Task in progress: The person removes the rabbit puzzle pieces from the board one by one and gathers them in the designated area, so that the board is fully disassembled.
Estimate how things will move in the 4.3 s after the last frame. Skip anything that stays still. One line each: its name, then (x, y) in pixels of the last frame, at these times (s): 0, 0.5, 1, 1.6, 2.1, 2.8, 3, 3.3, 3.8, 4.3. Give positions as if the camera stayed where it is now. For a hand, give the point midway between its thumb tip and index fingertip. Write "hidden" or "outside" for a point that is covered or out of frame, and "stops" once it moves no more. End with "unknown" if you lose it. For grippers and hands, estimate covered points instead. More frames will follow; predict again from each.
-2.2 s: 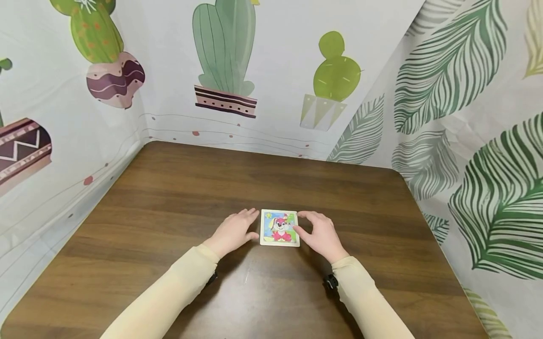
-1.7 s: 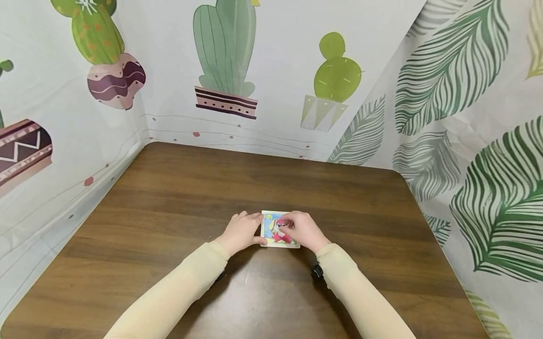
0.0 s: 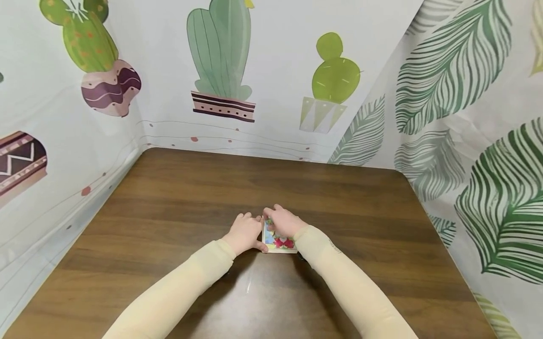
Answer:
blue and yellow corner puzzle piece: (270, 223) (270, 221) (270, 223) (278, 222) (302, 223) (313, 224) (312, 224) (312, 224) (312, 224) hidden
right hand: (266, 225) (266, 224) (269, 218) (280, 216) (305, 218) (315, 219) (314, 219) (313, 219) (309, 217) (290, 216)

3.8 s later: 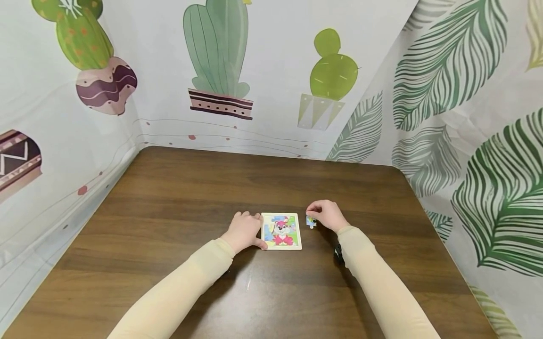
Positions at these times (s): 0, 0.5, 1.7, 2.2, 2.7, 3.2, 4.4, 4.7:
right hand: (308, 214) (289, 214) (276, 223) (276, 224) (276, 223) (277, 221) (281, 216) (282, 214)

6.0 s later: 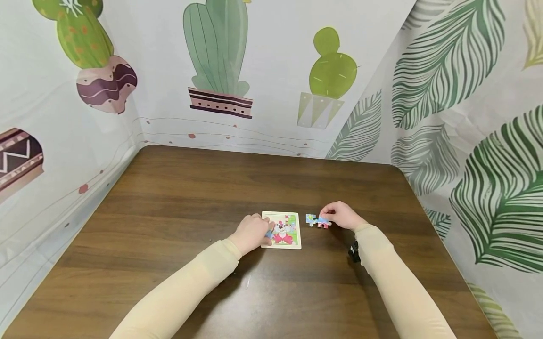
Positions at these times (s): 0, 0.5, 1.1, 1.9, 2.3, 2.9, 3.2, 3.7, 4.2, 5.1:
right hand: (323, 218) (330, 219) (328, 218) (309, 211) (292, 219) (286, 226) (288, 225) (290, 225) (292, 226) (290, 215)

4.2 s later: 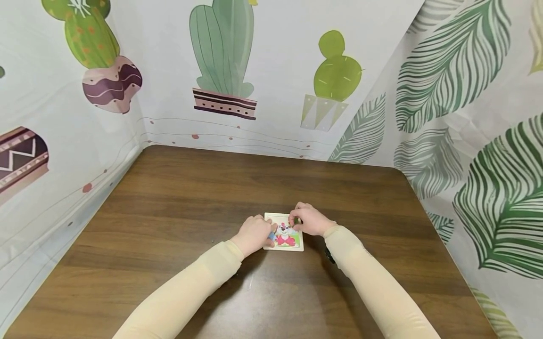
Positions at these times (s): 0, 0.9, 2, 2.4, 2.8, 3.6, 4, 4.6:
green corner puzzle piece: (296, 220) (295, 221) (322, 222) (340, 224) (347, 227) stops
right hand: (294, 228) (293, 216) (324, 217) (341, 220) (348, 223) (347, 223) (342, 219) (301, 218)

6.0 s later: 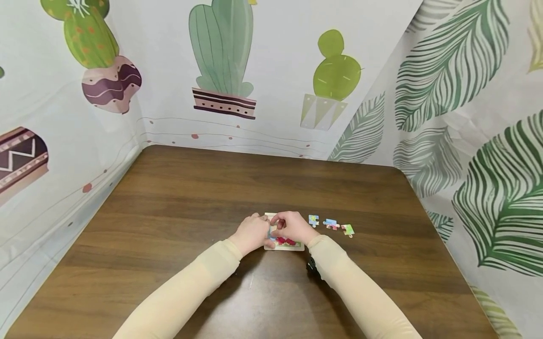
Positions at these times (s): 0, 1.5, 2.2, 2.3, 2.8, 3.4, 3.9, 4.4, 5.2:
blue and cream edge puzzle piece: (272, 231) (272, 231) (273, 231) (273, 230) (273, 230) (273, 231) (276, 230) (287, 231) (315, 237)
right hand: (272, 231) (273, 228) (275, 227) (275, 227) (275, 227) (275, 229) (277, 224) (290, 231) (317, 236)

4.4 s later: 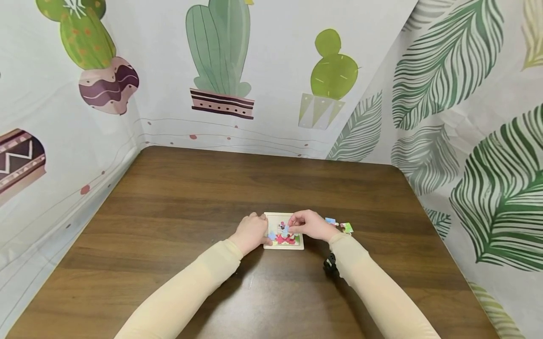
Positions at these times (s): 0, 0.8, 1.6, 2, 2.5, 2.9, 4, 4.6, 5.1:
blue and cream edge puzzle piece: (287, 231) (314, 236) stops
rabbit face puzzle piece: (282, 227) (282, 227) (282, 227) (282, 227) (282, 227) (284, 227) (285, 229) (287, 227) (302, 229)
right hand: (289, 230) (316, 235) (313, 230) (299, 224) (282, 230) (282, 231) (285, 224) (287, 222) (304, 224)

